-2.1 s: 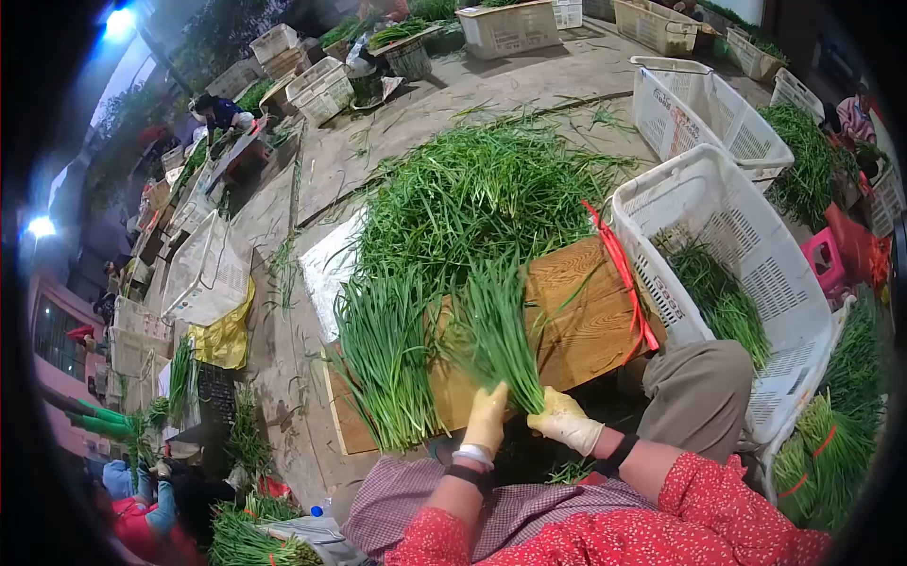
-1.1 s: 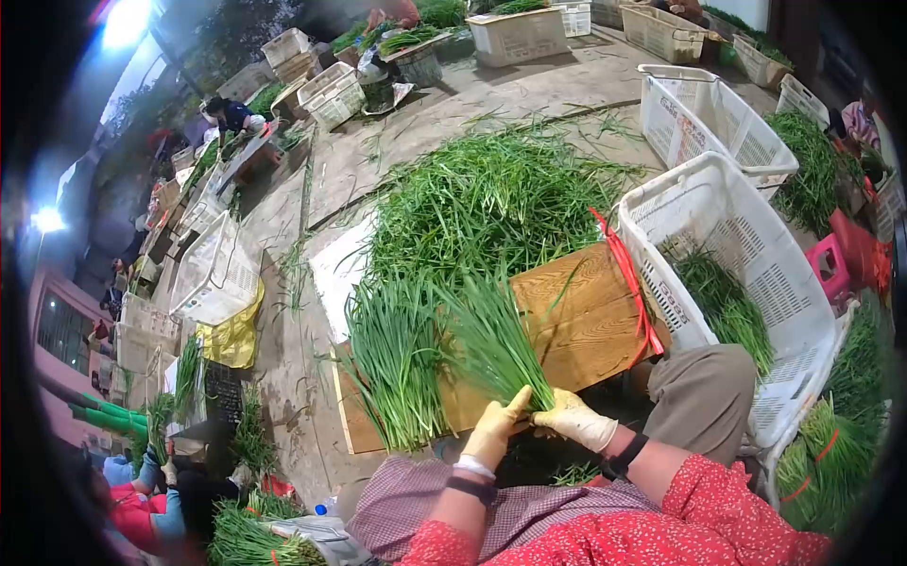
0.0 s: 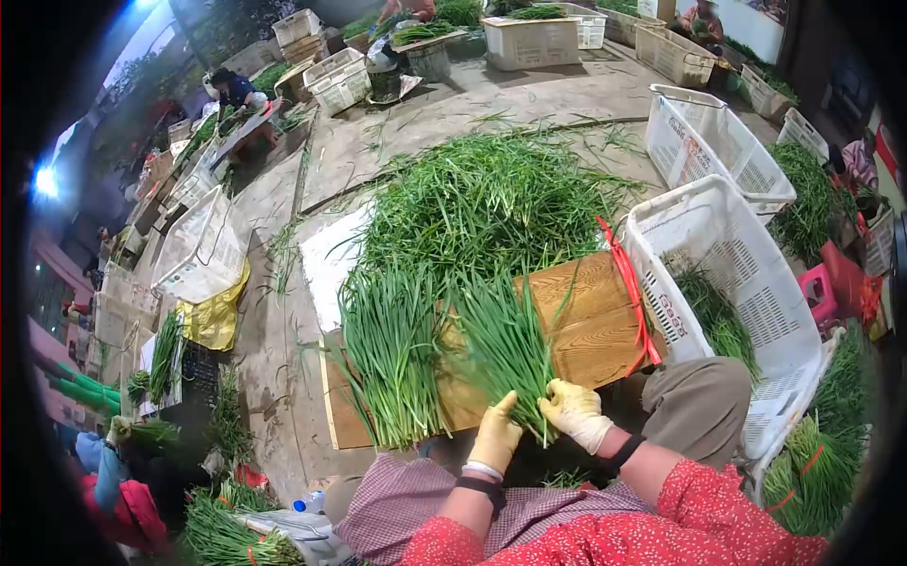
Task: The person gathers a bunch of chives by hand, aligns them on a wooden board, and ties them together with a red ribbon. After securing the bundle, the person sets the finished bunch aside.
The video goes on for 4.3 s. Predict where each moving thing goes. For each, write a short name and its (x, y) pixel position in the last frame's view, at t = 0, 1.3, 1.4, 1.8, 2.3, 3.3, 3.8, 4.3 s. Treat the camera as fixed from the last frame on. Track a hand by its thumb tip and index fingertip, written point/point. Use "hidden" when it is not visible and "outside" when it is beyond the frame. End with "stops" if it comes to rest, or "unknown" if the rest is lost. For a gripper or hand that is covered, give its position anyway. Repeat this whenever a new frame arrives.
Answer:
right hand: (539, 403)/(552, 393) (537, 403)/(552, 384) (546, 393)/(558, 384) (559, 384)/(557, 389) (559, 378)/(559, 386) (577, 358)/(574, 363) (546, 394)/(538, 380) (553, 370)/(555, 377)

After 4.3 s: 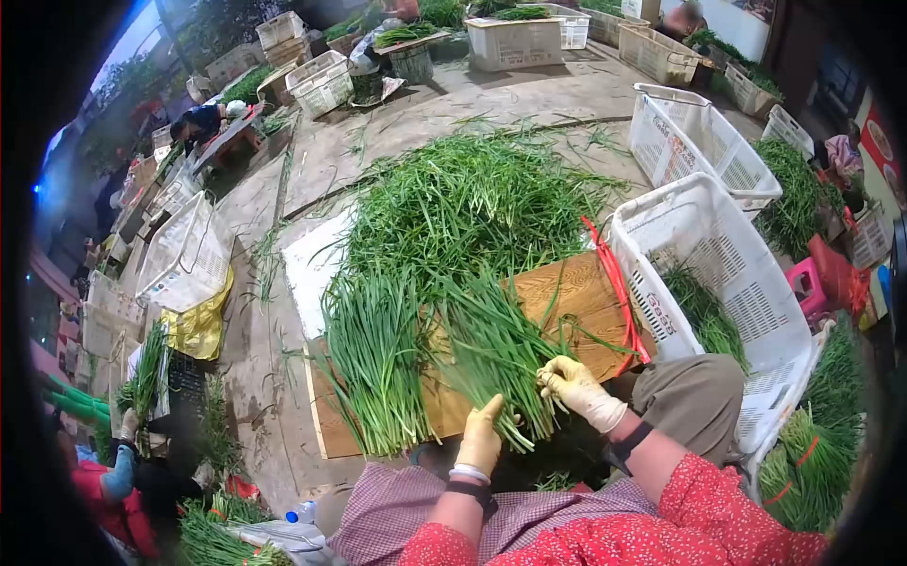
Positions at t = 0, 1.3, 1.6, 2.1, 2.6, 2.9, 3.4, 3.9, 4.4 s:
left hand: (505, 406)/(504, 396) (508, 396)/(505, 394) (514, 400)/(495, 391) (509, 403)/(495, 393) (511, 401)/(498, 389) (508, 390)/(495, 387) (510, 393)/(493, 392) (513, 393)/(484, 389) (519, 388)/(469, 379)
right hand: (542, 373)/(544, 380) (513, 439)/(515, 434) (590, 441)/(589, 437) (560, 369)/(568, 372) (550, 361)/(557, 360) (529, 382)/(533, 379) (511, 410)/(513, 407) (557, 243)/(551, 242) (546, 385)/(547, 386)

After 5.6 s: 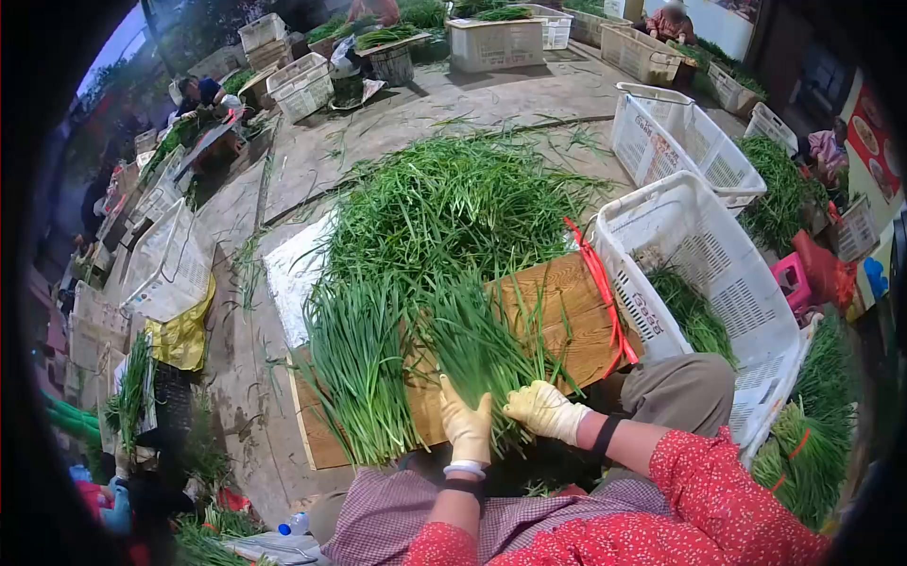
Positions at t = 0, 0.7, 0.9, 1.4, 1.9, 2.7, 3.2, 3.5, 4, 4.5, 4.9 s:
small bunch of green chives: (479, 354) (479, 348) (480, 348) (486, 352) (468, 351) (485, 364) (431, 349) (402, 338) (329, 482) (353, 550) (357, 559)
left hand: (489, 397)/(439, 377) (526, 411)/(524, 391) (517, 408)/(525, 390) (502, 395)/(506, 378) (483, 391)/(445, 379) (500, 412)/(495, 383) (509, 382)/(496, 368) (476, 378)/(451, 360) (331, 484)/(331, 460) (366, 560)/(363, 537) outside/(379, 544)
right hand: (519, 415)/(515, 410) (526, 412)/(517, 406) (526, 364)/(512, 363) (536, 292)/(552, 290) (501, 399)/(498, 373) (492, 417)/(487, 406) (495, 382)/(490, 358) (472, 413)/(460, 393) (528, 449)/(519, 427) (516, 512)/(509, 504) (535, 496)/(524, 484)

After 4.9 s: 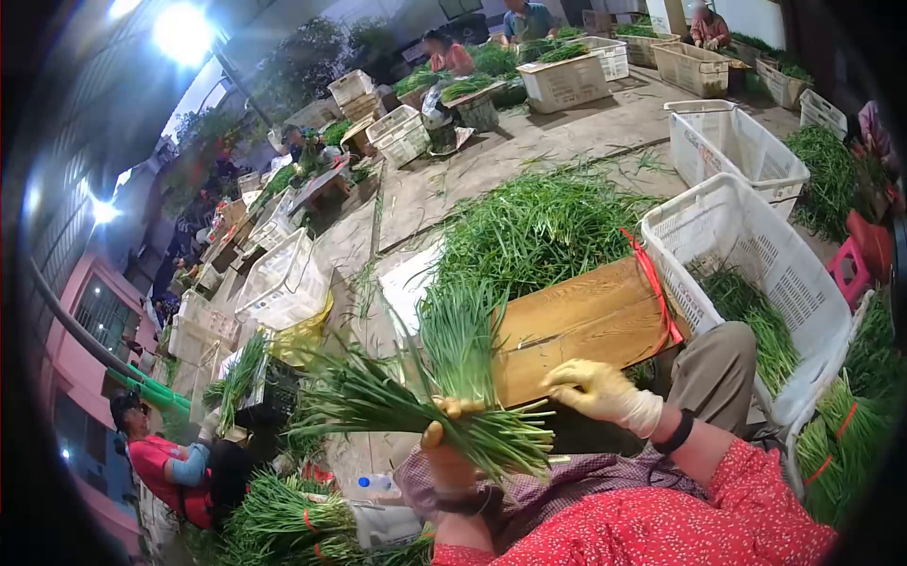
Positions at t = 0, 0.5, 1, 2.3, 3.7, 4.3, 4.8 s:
small bunch of green chives: (422, 415) (420, 409) (402, 413) (418, 396) (438, 373) (398, 391) (468, 333)
left hand: (437, 427)/(441, 407) (436, 429)/(452, 396) (411, 430)/(407, 395) (451, 408)/(440, 388) (504, 384)/(503, 352) (411, 389)/(407, 379) (514, 351)/(518, 345)
right hand: (557, 394)/(551, 387) (517, 404)/(509, 403) (560, 390)/(555, 388) (541, 406)/(550, 406) (520, 373)/(510, 369) (587, 400)/(591, 380) (535, 409)/(538, 366)

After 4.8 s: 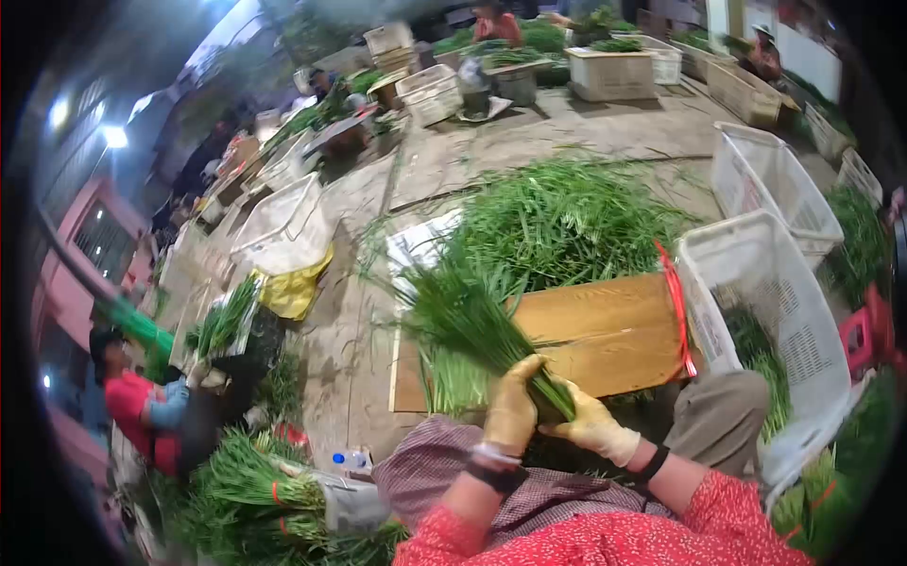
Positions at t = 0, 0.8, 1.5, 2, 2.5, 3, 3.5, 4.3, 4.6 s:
small bunch of green chives: (485, 333) (475, 287) hidden hidden hidden hidden hidden hidden hidden
large bunch of green chives: (453, 375) (453, 375) (443, 321) (424, 327) (424, 331) (437, 333) (446, 330) stops
left hand: (536, 367)/(541, 360) (420, 344)/(414, 351) (472, 365)/(428, 349) (422, 348)/(420, 345) (447, 356)/(421, 348) (457, 356)/(428, 346) (430, 350)/(410, 365) (468, 358)/(435, 352) (466, 358)/(437, 352)
right hand: (542, 429)/(553, 380) (480, 341)/(470, 345) (477, 430)/(476, 445) (463, 431)/(461, 432) (460, 400)/(462, 390) (483, 464)/(478, 462) (507, 376)/(516, 374) (473, 442)/(478, 439) (463, 430)/(465, 429)

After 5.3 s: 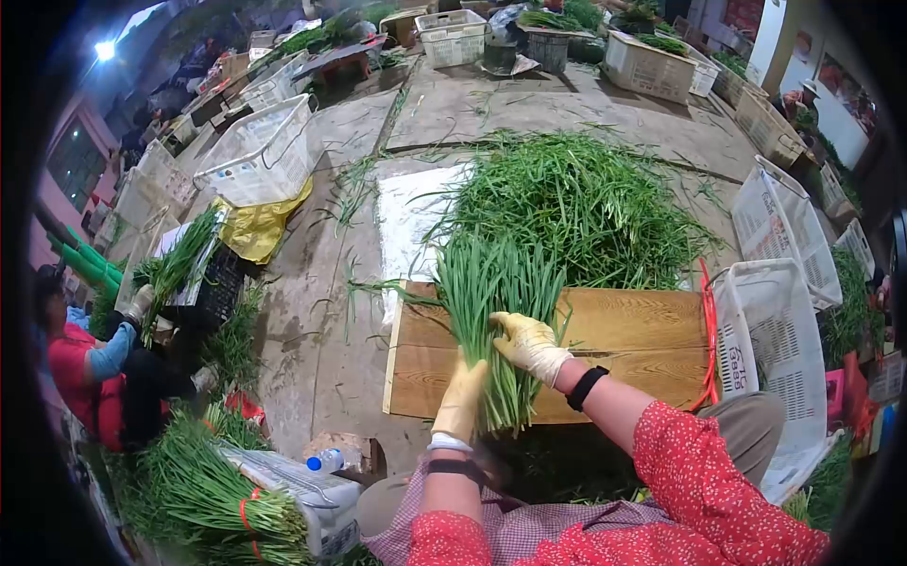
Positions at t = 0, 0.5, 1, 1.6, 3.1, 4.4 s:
large bunch of green chives: (499, 323) (499, 325) (501, 324) (502, 325) (516, 319) (524, 331)
red ribbon: (710, 325) (710, 325) (710, 325) (710, 325) (722, 323) (700, 349)
left hand: (485, 362)/(472, 337) (480, 360)/(479, 341) (500, 364)/(457, 345) (482, 359)/(461, 345) (504, 332)/(469, 312) (650, 398)/(644, 403)
right hand: (495, 339)/(493, 319) (518, 352)/(519, 346) (614, 256)/(600, 250) (494, 421)/(494, 396) (714, 360)/(716, 357) (653, 393)/(654, 387)

